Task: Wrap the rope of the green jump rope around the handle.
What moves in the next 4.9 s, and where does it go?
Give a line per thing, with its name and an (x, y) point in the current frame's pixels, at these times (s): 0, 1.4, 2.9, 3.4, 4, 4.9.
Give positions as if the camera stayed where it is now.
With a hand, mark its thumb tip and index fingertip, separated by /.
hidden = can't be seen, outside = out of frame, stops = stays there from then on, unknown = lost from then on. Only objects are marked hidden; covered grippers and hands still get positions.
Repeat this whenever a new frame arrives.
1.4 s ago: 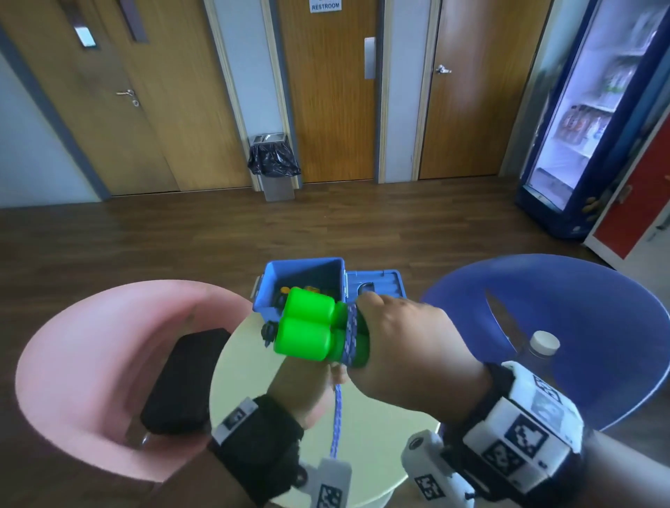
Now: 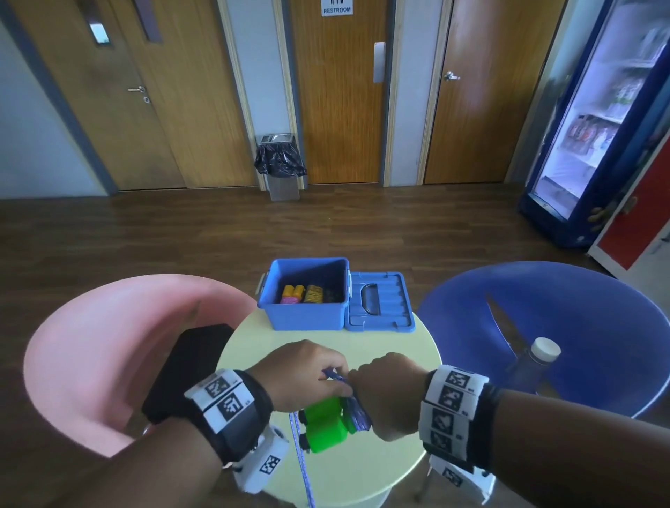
green jump rope with purple cord: (341, 419) (348, 398) (372, 329) (352, 408) (356, 371) (338, 269)
left hand: (352, 389)/(344, 383) (355, 347)/(350, 359) (374, 375)/(354, 382) (360, 368)/(360, 371) (364, 350)/(367, 350) (354, 310)/(369, 321)
right hand: (379, 407)/(370, 391) (387, 390)/(386, 366) (408, 335)/(408, 328) (394, 388)/(393, 376) (394, 371)/(396, 348) (369, 292)/(384, 273)

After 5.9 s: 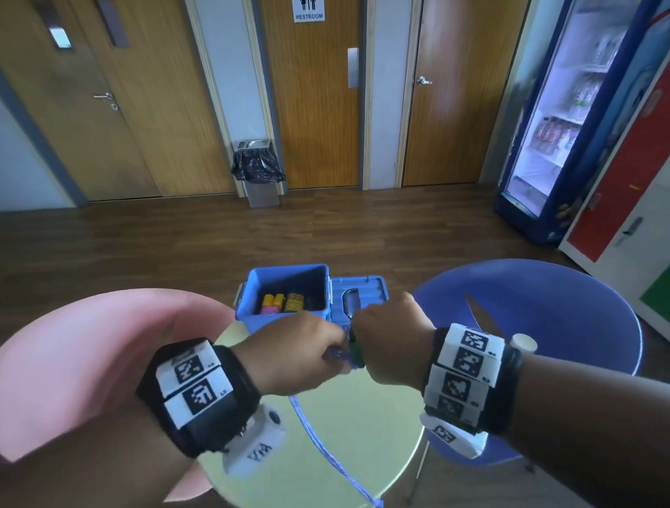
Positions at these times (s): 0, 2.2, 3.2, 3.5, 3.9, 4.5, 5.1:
green jump rope with purple cord: (354, 354) (295, 294) (327, 368) (336, 396) (331, 398) (299, 309) (347, 325)
left hand: (347, 360)/(337, 359) (333, 315)/(344, 324) (320, 360)/(320, 358) (323, 353)/(318, 364) (323, 341)/(320, 353) (346, 322)/(344, 339) (346, 377)/(340, 394)
right hand: (375, 339)/(375, 340) (345, 251)/(344, 277) (330, 330)/(350, 320) (337, 341)/(358, 335) (341, 334)/(354, 336) (344, 280)/(351, 292) (359, 314)/(375, 311)

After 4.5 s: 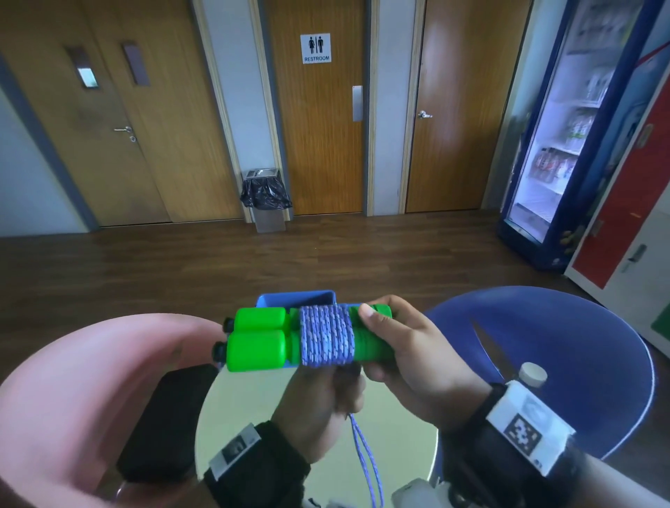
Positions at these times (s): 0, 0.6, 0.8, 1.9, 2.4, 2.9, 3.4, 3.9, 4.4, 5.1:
green jump rope with purple cord: (313, 336) (357, 352) (359, 396) (365, 432) (321, 343) (312, 330) (333, 344) (341, 408) (347, 365) (347, 374)
left hand: (357, 350)/(356, 366) (357, 404)/(350, 421) (353, 411)/(338, 416) (349, 374)/(343, 395) (366, 362)/(365, 376) (354, 357)/(362, 373) (356, 378)/(353, 405) (335, 362)/(332, 380) (320, 332)/(319, 365) (315, 338)/(305, 371)
right hand: (356, 309)/(362, 321) (369, 341)/(384, 338) (358, 373)/(373, 365) (366, 357)/(379, 370) (362, 303)/(366, 325) (351, 296)/(361, 318) (339, 333)/(367, 322) (337, 346)/(353, 352) (349, 370)/(339, 352) (341, 344)/(330, 350)

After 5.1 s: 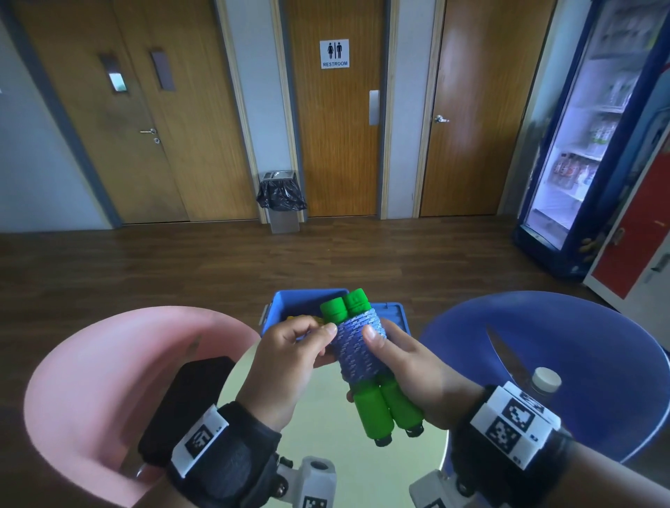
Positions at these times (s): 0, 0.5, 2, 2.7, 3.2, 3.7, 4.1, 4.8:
green jump rope with purple cord: (364, 359) (383, 367) (387, 383) (417, 383) (413, 388) (418, 395) (410, 391) (410, 399)
left hand: (335, 325)/(326, 353) (342, 322)/(344, 345) (372, 326)/(365, 336) (397, 328)/(395, 330) (407, 334)/(399, 337) (413, 331)/(404, 337) (404, 332)/(411, 325) (390, 331)/(386, 335)
right hand: (360, 331)/(348, 337) (368, 315)/(364, 342) (379, 313)/(356, 330) (407, 304)/(369, 339) (404, 309)/(374, 336) (403, 324)/(374, 337) (399, 317)/(369, 326) (398, 308)/(367, 328)

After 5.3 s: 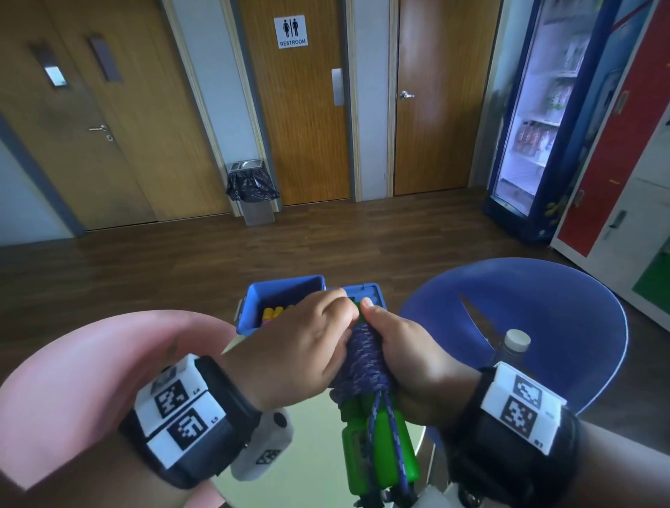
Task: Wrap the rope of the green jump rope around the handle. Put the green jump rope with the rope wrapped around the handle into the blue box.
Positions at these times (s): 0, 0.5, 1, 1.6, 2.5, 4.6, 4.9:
green jump rope with purple cord: (370, 393) (373, 405) (377, 404) (365, 384) (353, 357) hidden (270, 368)
left hand: (346, 325)/(342, 333) (345, 328)/(361, 316) (356, 323)/(366, 325) (352, 318)/(359, 320) (329, 312)/(328, 318) unknown
right hand: (356, 301)/(326, 338) (346, 309)/(320, 353) (376, 281)/(319, 355) (368, 326)/(344, 329) (322, 338)/(347, 276) unknown

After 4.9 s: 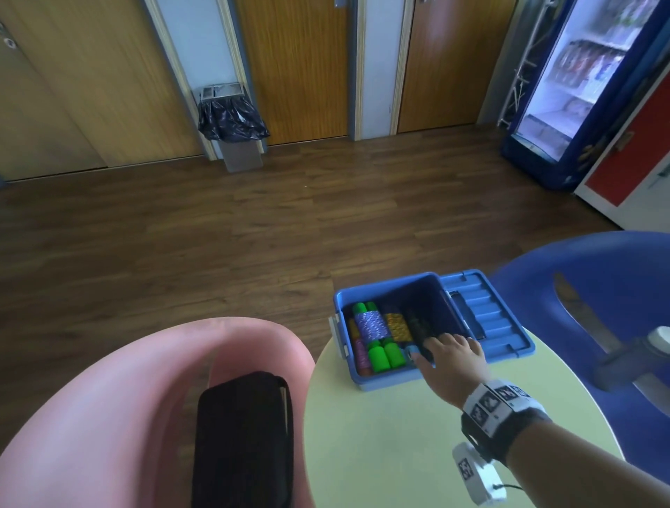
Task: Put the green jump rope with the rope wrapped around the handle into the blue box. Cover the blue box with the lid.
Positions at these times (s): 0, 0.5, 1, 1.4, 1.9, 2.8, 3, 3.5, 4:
blue plastic box: (415, 347) (432, 388) (450, 430) stops

